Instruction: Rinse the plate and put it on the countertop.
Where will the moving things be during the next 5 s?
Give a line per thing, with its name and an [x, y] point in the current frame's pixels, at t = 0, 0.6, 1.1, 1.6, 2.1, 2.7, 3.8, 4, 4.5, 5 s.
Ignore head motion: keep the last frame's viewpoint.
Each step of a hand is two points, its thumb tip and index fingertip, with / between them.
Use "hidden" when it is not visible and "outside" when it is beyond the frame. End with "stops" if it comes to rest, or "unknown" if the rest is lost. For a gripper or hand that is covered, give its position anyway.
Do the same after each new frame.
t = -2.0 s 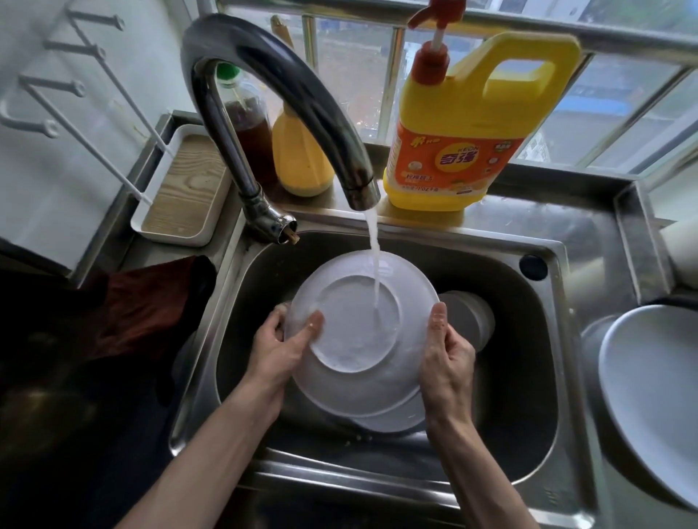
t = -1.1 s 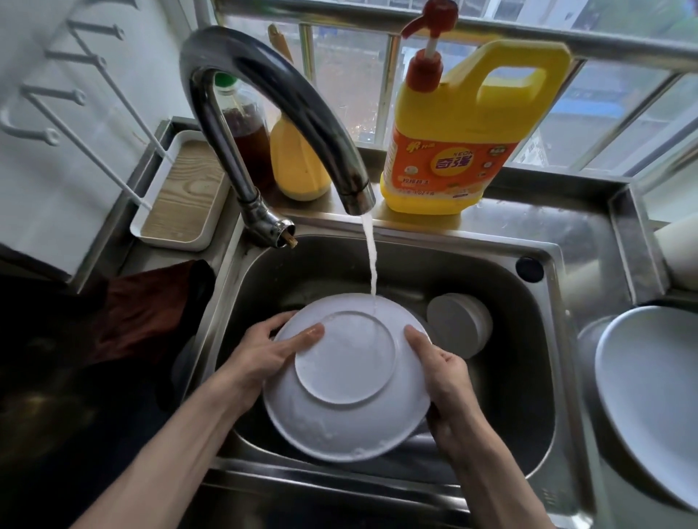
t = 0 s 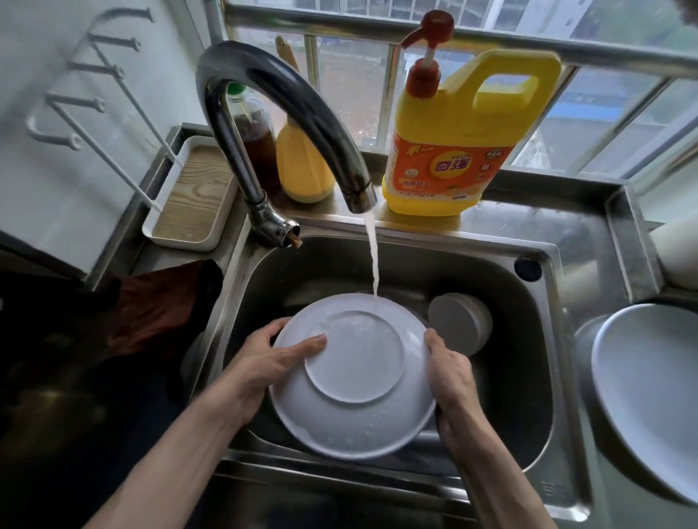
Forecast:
white round plate: [352, 375] [359, 371] [361, 392] [352, 376] [343, 359] [341, 380] [346, 360] [345, 344] [315, 335] [339, 387]
left hand: [329, 344]/[313, 322] [330, 345]/[315, 313] [341, 344]/[343, 303] [338, 331]/[338, 289] [318, 337]/[293, 294] [318, 321]/[319, 297] [317, 340]/[314, 324] [324, 329]/[324, 312] [300, 345]/[291, 323] [316, 315]/[314, 296]
right hand: [428, 329]/[404, 353] [428, 327]/[410, 355] [391, 301]/[397, 338] [349, 302]/[339, 276] [332, 320]/[331, 279] [382, 276]/[370, 310] [372, 259]/[365, 269] [355, 264]/[353, 246] [370, 276]/[377, 281] [369, 275]/[378, 329]

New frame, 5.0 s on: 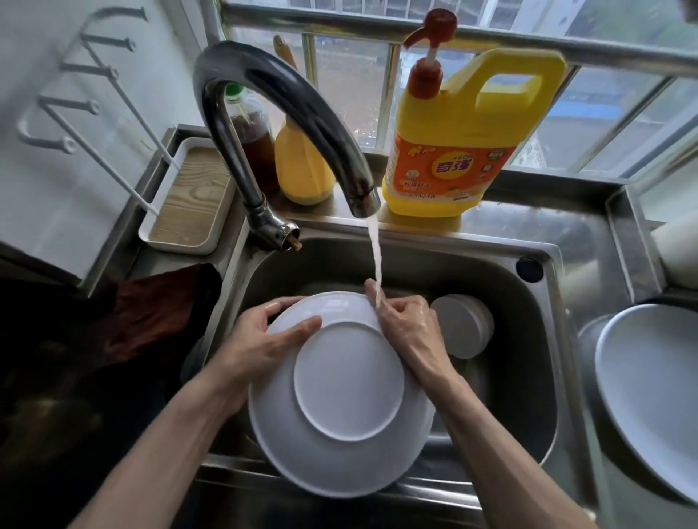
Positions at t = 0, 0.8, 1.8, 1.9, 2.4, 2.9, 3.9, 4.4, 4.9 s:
white round plate: [341, 393] [332, 352] [338, 359] [339, 354] [358, 338] [363, 325] [346, 347] [356, 335] [343, 353]
left hand: [317, 320]/[315, 300] [304, 300]/[303, 297] [351, 326]/[282, 296] [354, 313]/[285, 283] [410, 341]/[405, 286] [368, 330]/[360, 280] [291, 278]/[302, 312] [293, 308]/[293, 314] [327, 280]/[300, 280]
right hand: [370, 278]/[380, 332] [401, 288]/[379, 318] [403, 297]/[393, 308] [405, 294]/[390, 319] [433, 301]/[402, 309] [438, 283]/[407, 294] [412, 284]/[389, 308] [430, 300]/[404, 329] [393, 290]/[379, 322]

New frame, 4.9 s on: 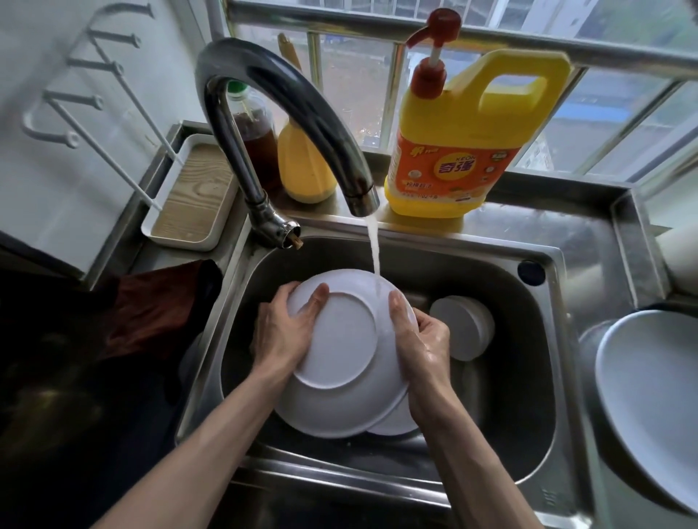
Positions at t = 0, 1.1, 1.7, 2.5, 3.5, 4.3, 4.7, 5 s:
white round plate: [341, 352] [341, 337] [324, 353] [370, 321] [355, 324] [363, 332] [372, 316] [386, 322]
left hand: [327, 279]/[300, 278] [322, 325]/[295, 306] [293, 311]/[271, 312] [322, 299]/[305, 302] [318, 311]/[319, 289] [304, 367]/[315, 297] [321, 331]/[306, 301] [334, 322]/[332, 314]
right hand: [393, 290]/[378, 322] [398, 299]/[402, 301] [386, 329]/[381, 337] [413, 308]/[408, 300] [416, 330]/[424, 311] [411, 333]/[413, 318] [420, 324]/[429, 304] [430, 304]/[442, 302]

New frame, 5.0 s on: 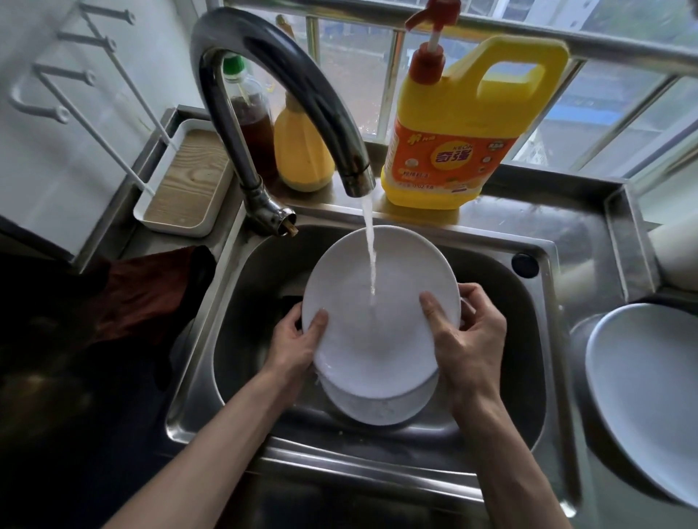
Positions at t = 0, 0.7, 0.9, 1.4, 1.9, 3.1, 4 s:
white round plate: [380, 311] [338, 328] [339, 310] [368, 319] [347, 341] [445, 282] [512, 267]
left hand: [328, 311]/[326, 304] [295, 289]/[295, 284] [284, 297]/[287, 288] [330, 326]/[304, 302] [291, 330]/[295, 306] [342, 358]/[350, 331] [473, 268]/[454, 242]
right hand: [424, 293]/[436, 291] [404, 329]/[395, 337] [403, 324]/[403, 312] [427, 283]/[418, 284] [412, 327]/[408, 331] [550, 323]/[542, 315] [645, 326]/[651, 324]

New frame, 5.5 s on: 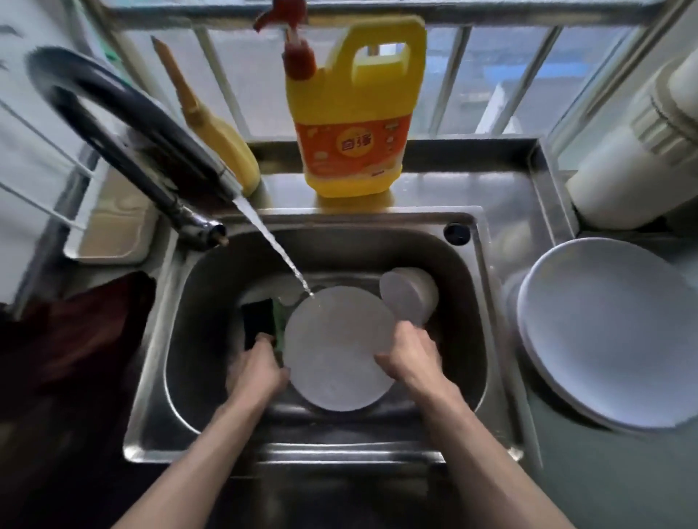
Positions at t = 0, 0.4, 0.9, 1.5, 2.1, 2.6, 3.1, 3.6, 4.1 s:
white round plate: [341, 348] [322, 348] [310, 323] [257, 317] [259, 324] [249, 322] [253, 314] [268, 326] [271, 331]
left hand: [292, 366]/[268, 341] [296, 386]/[281, 378] [301, 372]/[299, 362] [245, 296]/[232, 302] [246, 311]/[257, 312] [216, 305]/[243, 310] [220, 295]/[250, 297] [230, 292]/[272, 301] [227, 298]/[267, 310]
right hand: [382, 352]/[391, 334] [381, 357]/[396, 349] [381, 310]/[383, 308] [345, 318]/[357, 313] [327, 299]/[345, 262] [288, 326]/[298, 281] [260, 331]/[252, 289] [259, 321]/[259, 276] [266, 326]/[255, 287]

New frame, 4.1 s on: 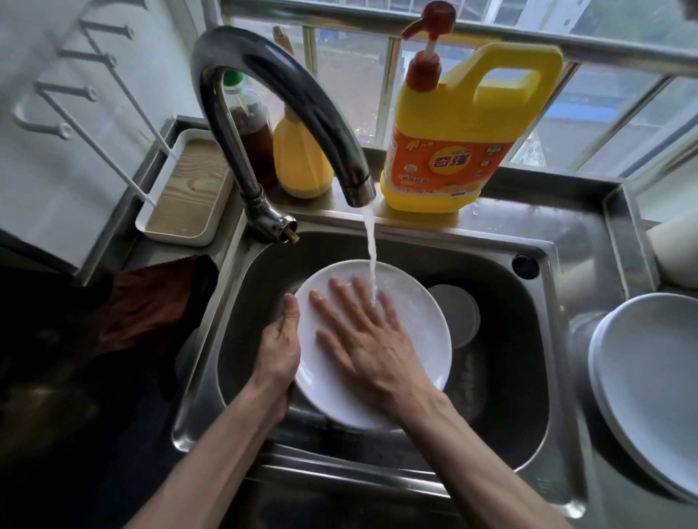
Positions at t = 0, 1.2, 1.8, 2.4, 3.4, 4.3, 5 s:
white round plate: [371, 344] [391, 348] [399, 325] [354, 318] [351, 346] [348, 361] [352, 331]
left hand: [294, 296]/[326, 314] [290, 283]/[335, 296] [299, 283]/[340, 293] [328, 321]/[312, 309] [309, 268]/[303, 287] [309, 318]/[295, 295] [290, 359]/[272, 320]
right hand: [328, 330]/[321, 289] [309, 305]/[320, 266] [311, 326]/[299, 287] [350, 366]/[353, 302] [415, 305]/[409, 345] [414, 314]/[398, 347] [430, 322]/[418, 353]

